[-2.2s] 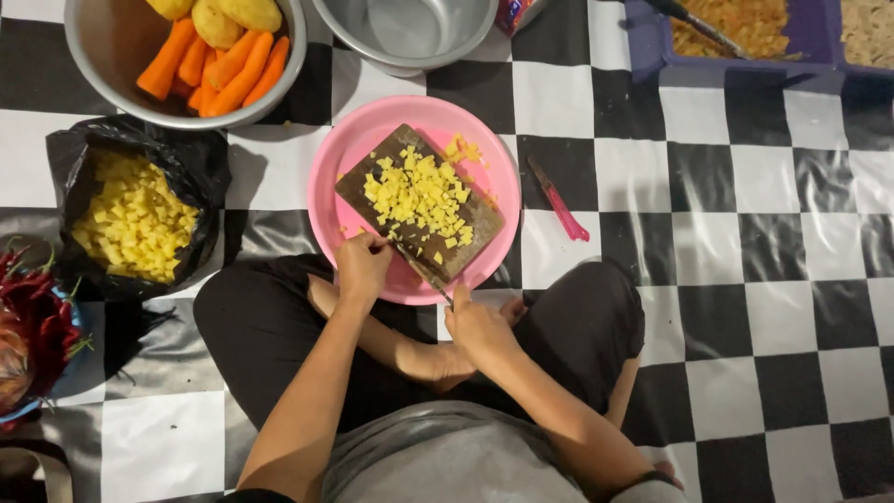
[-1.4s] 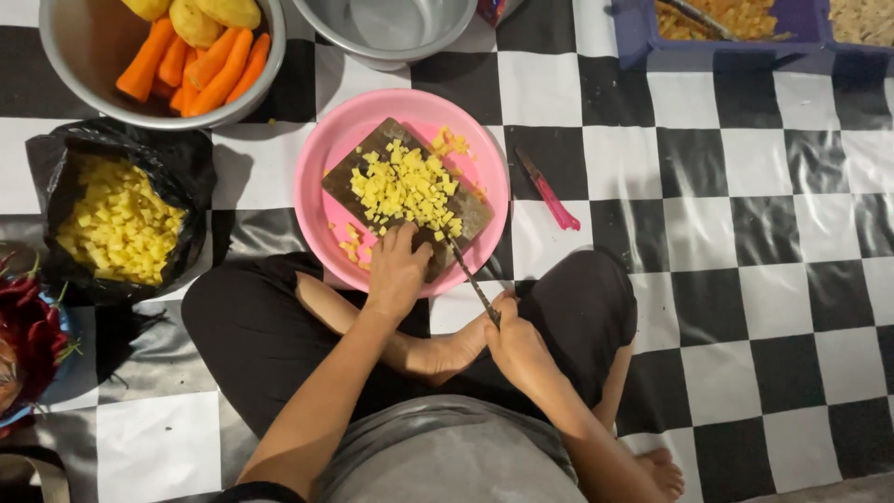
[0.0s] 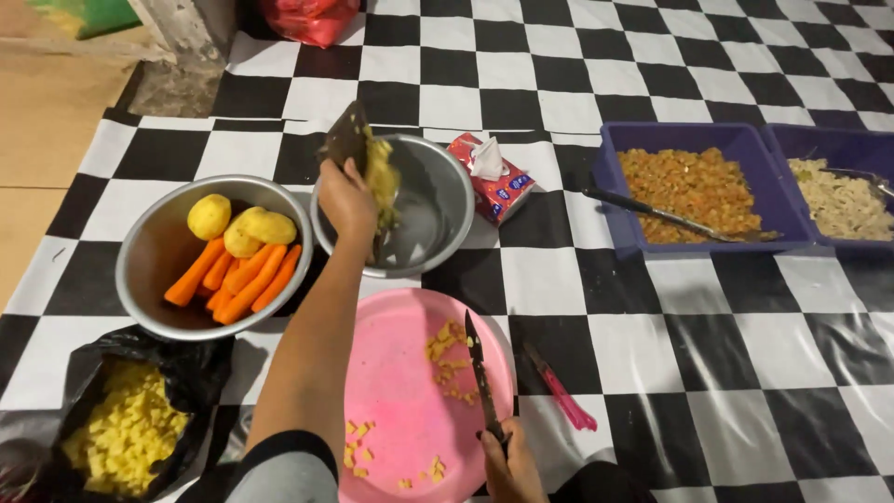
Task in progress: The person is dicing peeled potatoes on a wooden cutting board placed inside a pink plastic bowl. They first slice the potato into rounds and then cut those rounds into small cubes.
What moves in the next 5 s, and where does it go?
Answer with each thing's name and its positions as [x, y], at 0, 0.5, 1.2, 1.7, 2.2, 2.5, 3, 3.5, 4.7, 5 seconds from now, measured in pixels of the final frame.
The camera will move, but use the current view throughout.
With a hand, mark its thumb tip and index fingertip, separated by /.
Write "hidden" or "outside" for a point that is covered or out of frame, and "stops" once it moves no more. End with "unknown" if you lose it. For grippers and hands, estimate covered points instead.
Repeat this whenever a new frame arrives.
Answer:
dark wooden cutting board: [349, 156] [355, 154] [329, 136] [254, 191] [396, 384] [423, 385] [415, 369] stops
black-handled kitchen knife: [482, 380] [401, 260] [383, 263] [416, 243] [454, 379] [436, 411] [437, 415] [413, 404] [434, 409] [432, 408]
pile of diced potato: [380, 182] [416, 233] stops
peeled yellow potato: [270, 226] [270, 226] [270, 226] [270, 226] [270, 226] [270, 226] [267, 222] [281, 309] [413, 361] [415, 361]
left hand: [347, 164]/[344, 173] [328, 147]/[316, 152] [294, 121]/[283, 129] [184, 198]/[175, 202] [335, 359]/[334, 361] [363, 366]/[360, 379] [279, 234]/[278, 210] [281, 309]/[279, 301] [414, 395]/[398, 365] [414, 395]/[398, 363]
right hand: [487, 438]/[494, 439] [394, 215]/[391, 255] [379, 237]/[379, 248] [412, 229]/[411, 241] [452, 381]/[456, 391] [442, 452]/[452, 449] [442, 461]/[449, 442] [435, 459]/[445, 441] [447, 459]/[467, 458] [444, 455]/[463, 459]

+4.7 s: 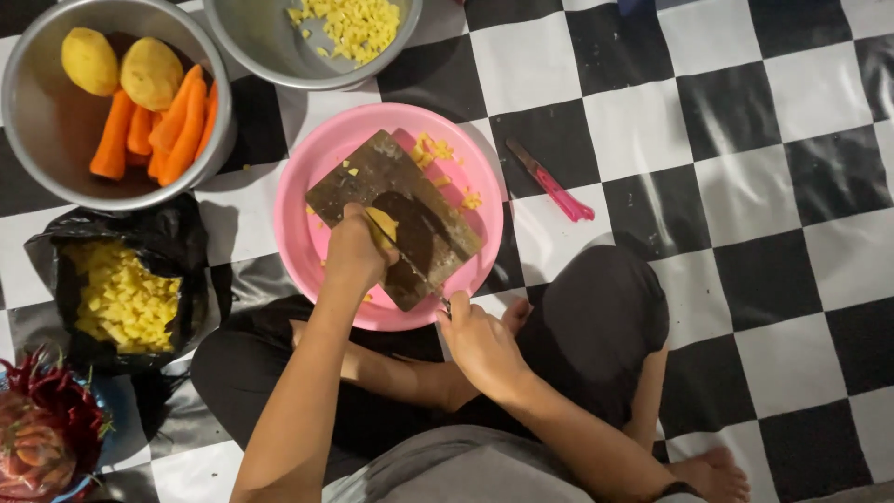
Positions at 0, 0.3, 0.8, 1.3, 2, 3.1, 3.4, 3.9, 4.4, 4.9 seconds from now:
black-handled kitchen knife: [416, 270] [415, 268] [413, 261] [414, 272] [401, 241] [411, 273] [405, 261] [426, 287] [422, 276] [406, 277]
peeled yellow potato: [377, 228] [379, 228] [380, 228] [380, 224] [385, 221] [379, 228] [378, 227] [367, 230] [355, 237] [350, 238]
left hand: [392, 258]/[366, 227] [392, 259]/[365, 226] [395, 259]/[363, 212] [385, 257]/[364, 227] [388, 255]/[366, 220] [385, 256]/[363, 224] [379, 253]/[362, 227] [381, 257]/[350, 212] [355, 229]/[348, 243] [342, 226]/[341, 236]
right hand: [438, 318]/[460, 312] [435, 313]/[456, 312] [431, 289]/[447, 292] [439, 320]/[459, 317] [422, 284]/[436, 279] [435, 317]/[453, 314] [424, 296]/[442, 293] [444, 321]/[458, 314] [435, 313]/[449, 307] [421, 317]/[434, 311]

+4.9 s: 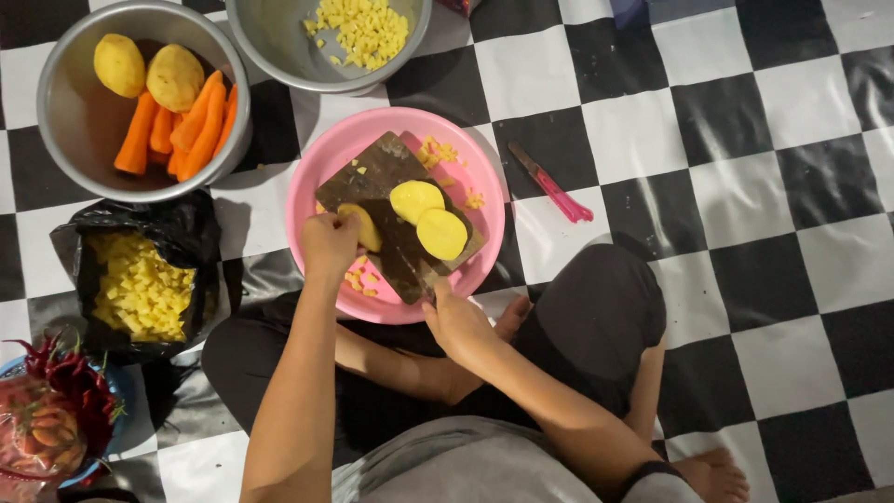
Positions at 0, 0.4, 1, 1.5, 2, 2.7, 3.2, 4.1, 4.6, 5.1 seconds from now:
black-handled kitchen knife: [411, 265] [408, 266] [403, 264] [400, 253] [417, 278] [421, 273] [434, 267] [419, 256] [415, 258] [430, 270]
peeled yellow potato: [358, 226] [366, 231] [368, 227] [371, 222] [374, 226] [346, 222] [375, 225] [379, 230] stops
left hand: [350, 216]/[349, 226] [359, 218]/[362, 224] [355, 218]/[367, 222] [361, 216]/[368, 219] [368, 216]/[372, 221] [345, 220]/[341, 220] [378, 231]/[355, 220] [398, 258]/[359, 207] stops
right hand: [425, 305]/[437, 300] [427, 306]/[442, 300] [423, 304]/[439, 301] [414, 280]/[429, 279] [434, 312]/[445, 305] [433, 317]/[447, 303] [440, 297]/[454, 294] [436, 294]/[450, 287] [434, 296]/[450, 295] [448, 309]/[461, 307]

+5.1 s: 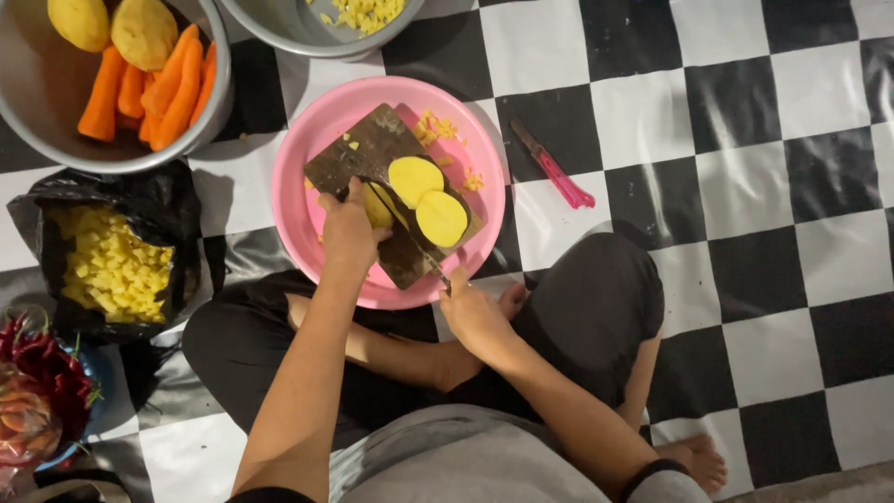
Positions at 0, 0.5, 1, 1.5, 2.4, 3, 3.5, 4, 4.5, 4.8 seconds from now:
black-handled kitchen knife: [425, 254] [415, 253] [411, 242] [422, 258] [420, 270] [407, 257] [419, 271] [403, 261] [400, 261] [423, 276]
left hand: [386, 236]/[352, 182] [387, 239]/[352, 183] [379, 237]/[349, 181] [383, 240]/[346, 189] [379, 235]/[342, 186] [378, 237]/[341, 191] [364, 235]/[335, 187] [375, 233]/[343, 192] [360, 235]/[338, 191] [366, 233]/[334, 194]
right hand: [442, 295]/[455, 292] [433, 292]/[444, 286] [428, 277]/[438, 268] [437, 297]/[449, 290] [435, 303]/[450, 293] [421, 290]/[434, 290] [434, 304]/[451, 292] [417, 294]/[430, 292] [418, 294]/[435, 277] [439, 310]/[454, 303]

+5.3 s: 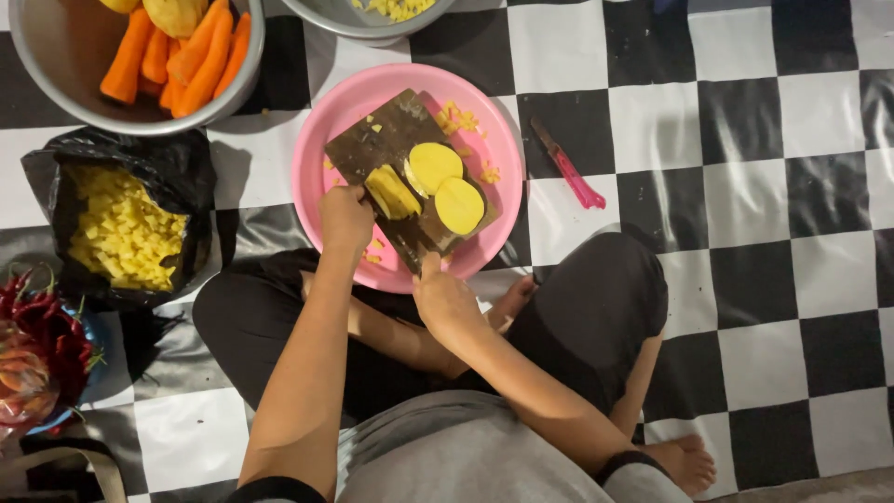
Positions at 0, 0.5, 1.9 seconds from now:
black-handled kitchen knife: [405, 249] [422, 268] [458, 251]
left hand: [362, 202]/[371, 208] [364, 200]/[369, 205] [380, 189]/[389, 171]
right hand: [419, 279]/[431, 280] [435, 302]/[449, 293] [473, 292]/[487, 282]

